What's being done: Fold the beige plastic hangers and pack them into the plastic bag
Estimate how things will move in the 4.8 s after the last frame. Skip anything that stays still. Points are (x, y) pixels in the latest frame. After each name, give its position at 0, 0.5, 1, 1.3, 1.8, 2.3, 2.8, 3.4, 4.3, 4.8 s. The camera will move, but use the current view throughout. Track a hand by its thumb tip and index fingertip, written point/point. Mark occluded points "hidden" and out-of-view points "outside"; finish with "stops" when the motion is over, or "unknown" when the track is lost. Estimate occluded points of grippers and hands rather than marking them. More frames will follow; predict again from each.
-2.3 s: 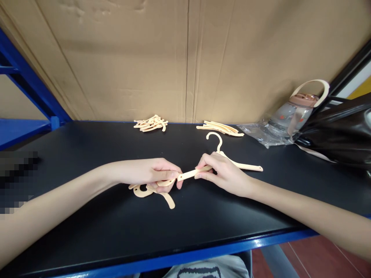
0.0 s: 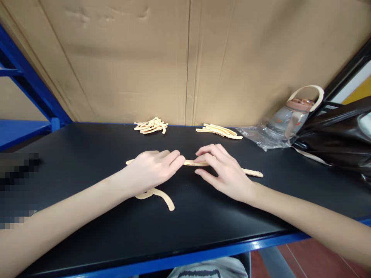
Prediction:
beige plastic hanger: (200, 163) (208, 153) (209, 153) (207, 152) (208, 152) (196, 150) (195, 151) (186, 153) (185, 154) (179, 165)
beige notched hanger end piece: (155, 192) (156, 189) (159, 187) (180, 190) (200, 196) (207, 200) (199, 182) (205, 173) (211, 176) (205, 175)
left hand: (175, 163)/(171, 169) (170, 157)/(172, 162) (171, 159)/(173, 160) (173, 161)/(172, 162) (175, 162)/(169, 164) (164, 161)/(161, 164) (184, 174)/(188, 165) (171, 164)/(185, 156) (173, 162)/(184, 157) (172, 167)/(186, 162)
right hand: (198, 171)/(196, 167) (188, 238)/(168, 207) (188, 222)/(175, 203) (193, 198)/(189, 186) (203, 179)/(197, 184) (197, 194)/(206, 191) (201, 190)/(204, 189) (208, 182)/(208, 190) (205, 175)/(201, 178) (202, 172)/(199, 175)

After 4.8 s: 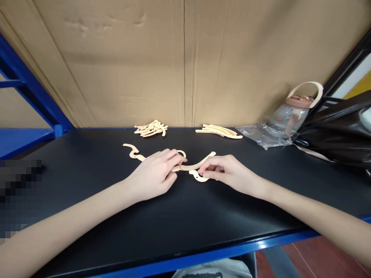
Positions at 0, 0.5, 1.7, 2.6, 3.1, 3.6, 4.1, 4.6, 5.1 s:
beige plastic hanger: (180, 167) (181, 160) (182, 163) (180, 175) (140, 175) (136, 177) (143, 178) stops
beige notched hanger end piece: (205, 176) (208, 179) (207, 170) (212, 168) (207, 176) (208, 177) (210, 181) (208, 177) (209, 174)
left hand: (173, 169)/(186, 164) (194, 181)/(191, 182) (186, 176)/(188, 174) (181, 176)/(180, 178) (189, 185)/(183, 185) (183, 180)/(195, 172) (195, 178)/(191, 175) (198, 181)/(189, 182) (198, 180)/(190, 181)
right hand: (202, 174)/(199, 176) (201, 176)/(200, 180) (202, 173)/(199, 170) (203, 170)/(207, 173) (200, 177)/(204, 180) (199, 182)/(201, 179) (201, 189)/(198, 176) (199, 182)/(197, 177) (197, 180)/(197, 176)

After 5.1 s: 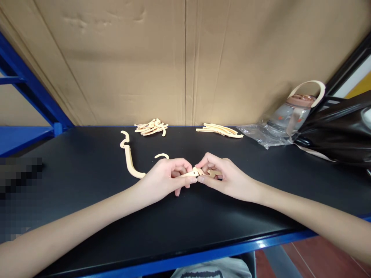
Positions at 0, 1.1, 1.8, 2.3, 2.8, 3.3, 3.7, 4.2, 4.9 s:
beige notched hanger end piece: (210, 173) (210, 175) (210, 176) (209, 178) (209, 181) (207, 180) (208, 178) (209, 177) (199, 168)
left hand: (199, 178)/(191, 180) (196, 177)/(189, 179) (198, 180)/(191, 182) (200, 177)/(192, 179) (200, 180)/(190, 178) (197, 177)/(191, 179) (194, 175)/(188, 182) (193, 174)/(186, 177) (192, 168)/(181, 176)
right hand: (198, 179)/(198, 175) (199, 178)/(200, 175) (199, 186)/(204, 179) (201, 182)/(207, 181) (203, 184)/(205, 181) (201, 183)/(201, 181) (202, 183)/(202, 179) (201, 181)/(201, 177) (195, 172)/(197, 170)

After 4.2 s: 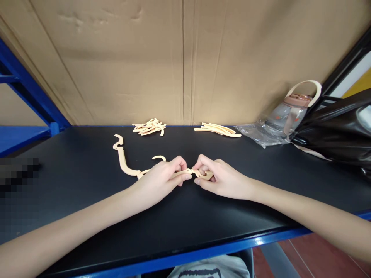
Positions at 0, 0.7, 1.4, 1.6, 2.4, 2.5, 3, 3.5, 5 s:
beige notched hanger end piece: (206, 176) (196, 167) (202, 171) (202, 170) (204, 171) (204, 171) (201, 169) (201, 170) (202, 174)
right hand: (198, 181)/(199, 176) (193, 171)/(194, 169) (191, 181)/(196, 173) (193, 181)/(196, 174) (193, 178)/(194, 173) (192, 177)/(194, 173) (189, 174)/(193, 170) (190, 180)/(196, 172) (194, 175)/(199, 174)

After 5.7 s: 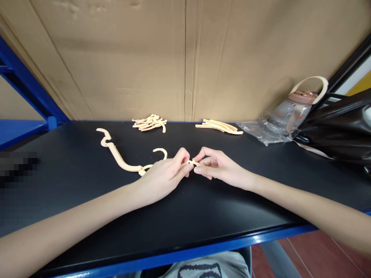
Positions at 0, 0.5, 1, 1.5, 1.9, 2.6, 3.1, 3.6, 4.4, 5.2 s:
beige plastic hanger: (142, 171) (141, 167) (142, 168) (141, 167) (142, 167) (144, 165) (139, 167) (137, 168) (139, 174) (136, 176)
beige notched hanger end piece: (199, 164) (199, 169) (203, 171) (203, 173) (205, 175) (207, 176) (203, 174) (197, 168) (197, 163) (195, 163)
right hand: (193, 169)/(197, 167) (193, 176)/(198, 171) (194, 176)/(198, 172) (194, 168)/(195, 171) (193, 168)/(198, 172) (194, 169)/(195, 175) (200, 168)/(199, 176) (208, 171)/(198, 171) (201, 166)/(197, 170) (202, 171)/(200, 175)

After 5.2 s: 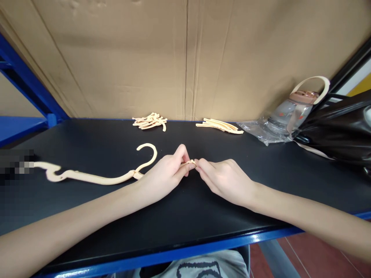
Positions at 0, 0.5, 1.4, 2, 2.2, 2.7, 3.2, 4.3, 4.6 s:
beige plastic hanger: (136, 174) (139, 167) (137, 169) (135, 173) (144, 164) (135, 173) (138, 169) (143, 168) (142, 168)
beige notched hanger end piece: (195, 162) (197, 168) (208, 174) (208, 163) (209, 164) (208, 164) (206, 164) (207, 167) (207, 168)
left hand: (195, 162)/(187, 167) (193, 169)/(196, 167) (195, 174)/(190, 177) (193, 162)/(196, 173) (194, 165)/(195, 174) (196, 170)/(189, 168) (191, 165)/(188, 165) (193, 169)/(188, 170) (194, 169)/(188, 172)
right hand: (202, 169)/(201, 174) (202, 174)/(200, 176) (198, 179)/(202, 184) (199, 169)/(194, 172) (198, 168)/(195, 171) (197, 166)/(195, 167) (197, 165)/(197, 167) (199, 166)/(201, 172) (201, 167)/(206, 175)

